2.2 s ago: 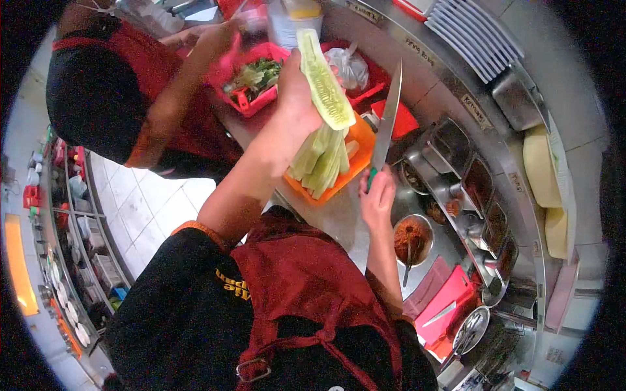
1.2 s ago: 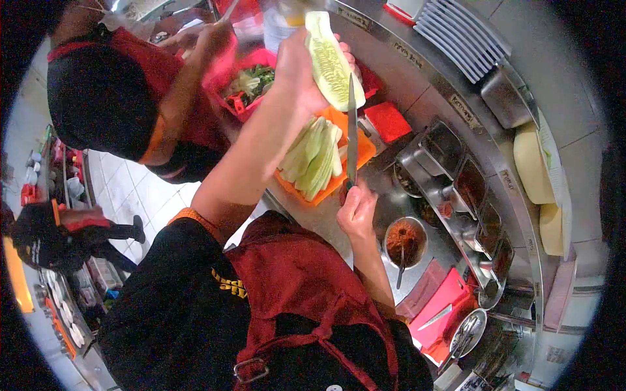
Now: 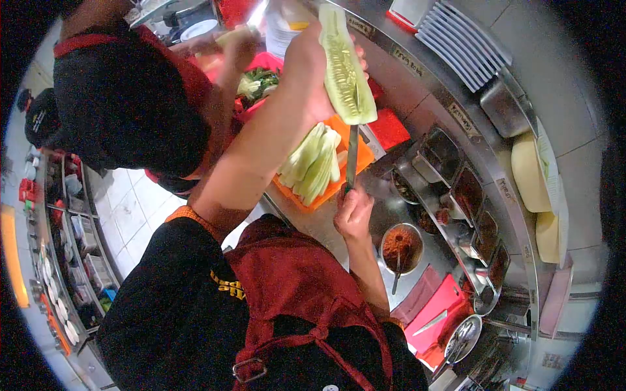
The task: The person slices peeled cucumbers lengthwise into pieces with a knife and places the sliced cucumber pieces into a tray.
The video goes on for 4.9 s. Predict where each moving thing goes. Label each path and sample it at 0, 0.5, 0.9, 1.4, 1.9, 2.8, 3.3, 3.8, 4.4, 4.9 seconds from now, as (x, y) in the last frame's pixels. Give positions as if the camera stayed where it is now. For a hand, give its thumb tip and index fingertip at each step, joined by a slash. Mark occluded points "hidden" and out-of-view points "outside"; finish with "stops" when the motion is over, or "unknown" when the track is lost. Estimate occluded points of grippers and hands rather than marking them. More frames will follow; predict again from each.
green-handled knife: (353, 139) (356, 109) (367, 92) (376, 94) (390, 91) (381, 64) (362, 56) (357, 62) (300, 96) (336, 84)
peeled cucumber half: (346, 66) (350, 85) (359, 85) (367, 81) (382, 86) (375, 106) (368, 105) (364, 110) (327, 117) (322, 133)
left hand: (325, 22)/(353, 39) (319, 37)/(355, 53) (331, 42)/(374, 63) (328, 38)/(382, 67) (354, 41)/(401, 65) (350, 26)/(401, 60) (340, 28)/(381, 59) (336, 42)/(380, 63) (349, 130)/(335, 105) (324, 154)/(327, 137)
right hand: (348, 189)/(342, 191) (347, 166)/(342, 165) (358, 157)/(347, 156) (356, 161)/(348, 148) (362, 153)/(349, 145) (362, 140)/(355, 131) (364, 123)/(353, 113) (536, 110)/(532, 96) (342, 118)/(361, 115) (351, 118)/(368, 115)

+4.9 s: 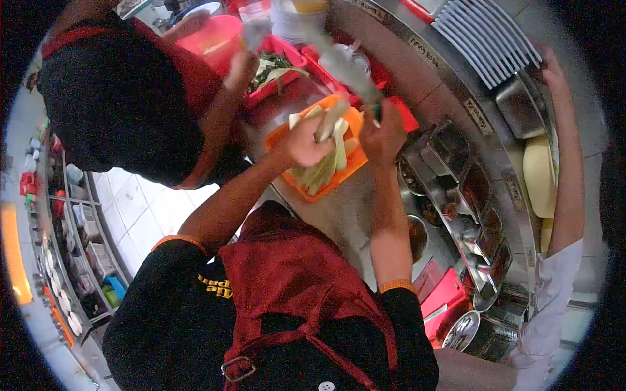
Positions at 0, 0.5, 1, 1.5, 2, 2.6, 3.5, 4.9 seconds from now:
green-handled knife: (347, 70) (351, 115) (361, 130) (366, 133) (380, 133) (387, 137) (347, 118) (371, 125)
peeled cucumber: hidden hidden (350, 150) (350, 150) (349, 147) (360, 131) (316, 147) (361, 83)
left hand: (332, 144)/(336, 126) (328, 136)/(316, 115) (325, 128)/(317, 113) (346, 173)/(347, 164) (344, 166)/(339, 164) (372, 121)/(370, 108) (298, 108)/(332, 123) (349, 30)/(373, 59)
right hand: (362, 107)/(380, 105) (351, 142)/(355, 145) (358, 157)/(358, 162) (359, 163)/(363, 163) (375, 165)/(379, 165) (372, 162)/(369, 167) (329, 160)/(339, 159) (361, 184)/(354, 187)

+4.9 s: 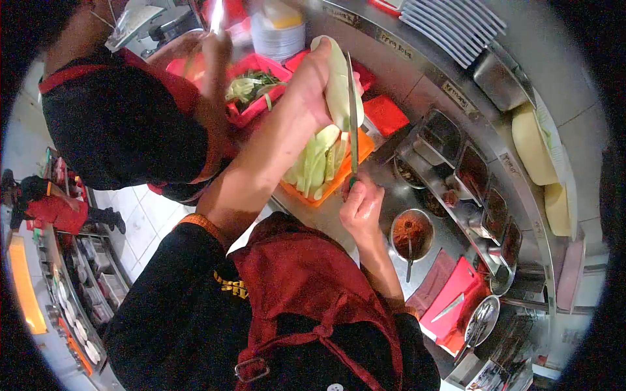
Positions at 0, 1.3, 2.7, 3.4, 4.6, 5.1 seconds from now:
green-handled knife: (353, 122) (355, 115) (350, 73) (369, 63) (347, 134) (360, 134)
peeled cucumber: (339, 85) (348, 90) (354, 86) (311, 164) (301, 117) (312, 94)
left hand: (319, 38)/(345, 60) (298, 7)/(342, 17) (301, 22)/(352, 38) (329, 158)/(320, 134) (280, 83)/(305, 86) (279, 56)/(307, 58)
right hand: (352, 179)/(346, 184) (355, 176)/(349, 175) (350, 132)/(351, 117) (377, 99)/(383, 108) (341, 160)/(348, 162) (356, 193)/(350, 189)

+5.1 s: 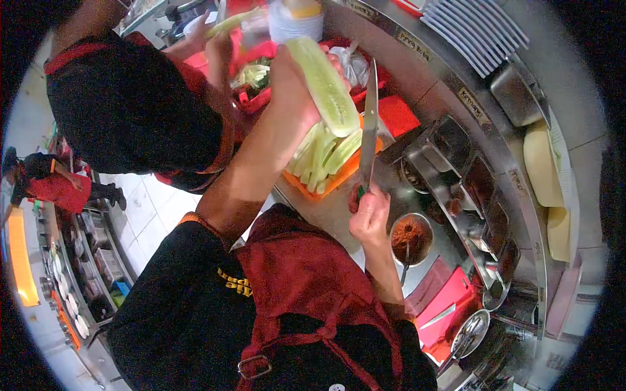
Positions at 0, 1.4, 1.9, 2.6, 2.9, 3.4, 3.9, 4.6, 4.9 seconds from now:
green-handled knife: (369, 132) (365, 136) (368, 128) (382, 94) (379, 88) (370, 65) (361, 44) (319, 113) (316, 110)
peeled cucumber: (324, 87) (333, 69) (346, 91) (364, 97) (366, 87) (369, 116) (373, 104) (345, 117) (323, 117)
left hand: (292, 44)/(321, 49) (278, 11)/(332, 21) (286, 17)/(356, 34) (303, 24)/(388, 51) outside/(388, 6) (334, 26)/(381, 45) (342, 21)/(382, 40) (358, 138)/(354, 110) (332, 141)/(334, 131)
right hand: (359, 192)/(353, 187) (353, 195)/(348, 192) (355, 193)/(348, 193) (365, 173)/(354, 172) (366, 168)/(361, 172) (366, 149)/(359, 134) (364, 108)/(362, 98) (373, 134)/(401, 132) (366, 132)/(388, 124)

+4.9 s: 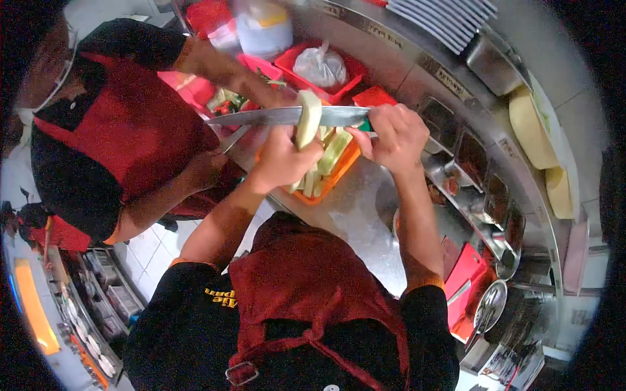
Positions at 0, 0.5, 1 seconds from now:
green-handled knife: (298, 116) (377, 81) (367, 137)
peeled cucumber: (307, 122) (300, 150) (315, 114)
left hand: (320, 144)/(320, 134) (302, 166)/(302, 144) (320, 128)/(304, 111)
right hand: (351, 130)/(372, 118) (400, 124)/(417, 124) (380, 170)/(388, 176)

